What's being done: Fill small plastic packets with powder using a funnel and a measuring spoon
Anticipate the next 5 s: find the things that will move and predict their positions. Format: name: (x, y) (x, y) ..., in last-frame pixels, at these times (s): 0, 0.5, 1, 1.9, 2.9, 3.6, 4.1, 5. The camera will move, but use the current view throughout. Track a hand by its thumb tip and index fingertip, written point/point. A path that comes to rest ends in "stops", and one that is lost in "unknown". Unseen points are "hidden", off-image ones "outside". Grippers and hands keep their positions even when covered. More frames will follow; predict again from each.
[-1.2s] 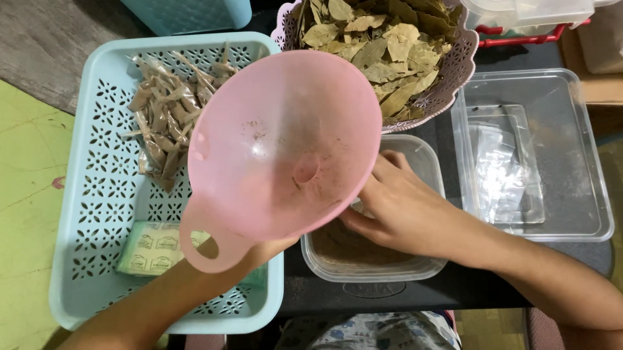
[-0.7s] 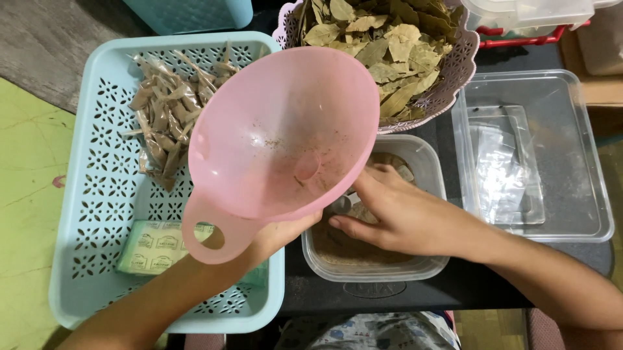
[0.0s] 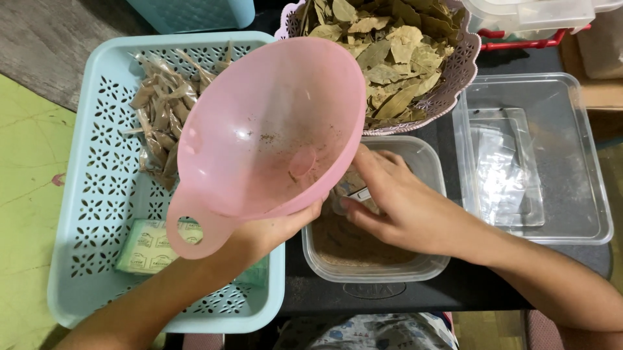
pink plastic funnel: (273, 136) (262, 135) (326, 153) (355, 213) (370, 212) stops
small plastic powder packet: hidden hidden hidden hidden (354, 195) (352, 185) (332, 199) (343, 182)
left hand: (251, 167)/(288, 160) (249, 170)/(284, 160) (328, 229)/(321, 203) (331, 217)/(327, 208) (342, 222)/(345, 202) (330, 215)/(313, 220) (340, 217)/(344, 195) (333, 218)/(329, 175)
right hand: (344, 205)/(326, 144) (339, 208)/(322, 152) (375, 238)/(402, 132) (315, 248)/(336, 201) (351, 192)/(350, 187) (371, 149)/(388, 151) (342, 194)/(336, 192) (377, 150)/(398, 154)

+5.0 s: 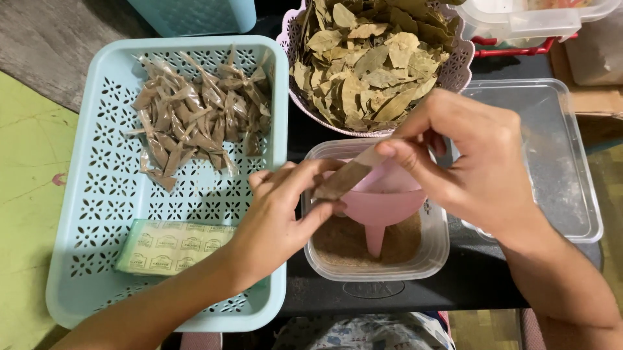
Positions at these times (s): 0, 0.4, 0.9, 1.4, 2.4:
small plastic powder packet: (349, 175) (355, 157) (335, 190) (340, 187) (340, 192)
left hand: (338, 211)/(334, 169) (338, 201)/(330, 161) (333, 191)/(335, 183) (340, 201)/(330, 195) (342, 205)/(331, 197)
right hand: (383, 141)/(402, 146) (402, 105)/(427, 121) (361, 190)/(355, 186) (362, 163)/(367, 169) (355, 184)/(354, 182)

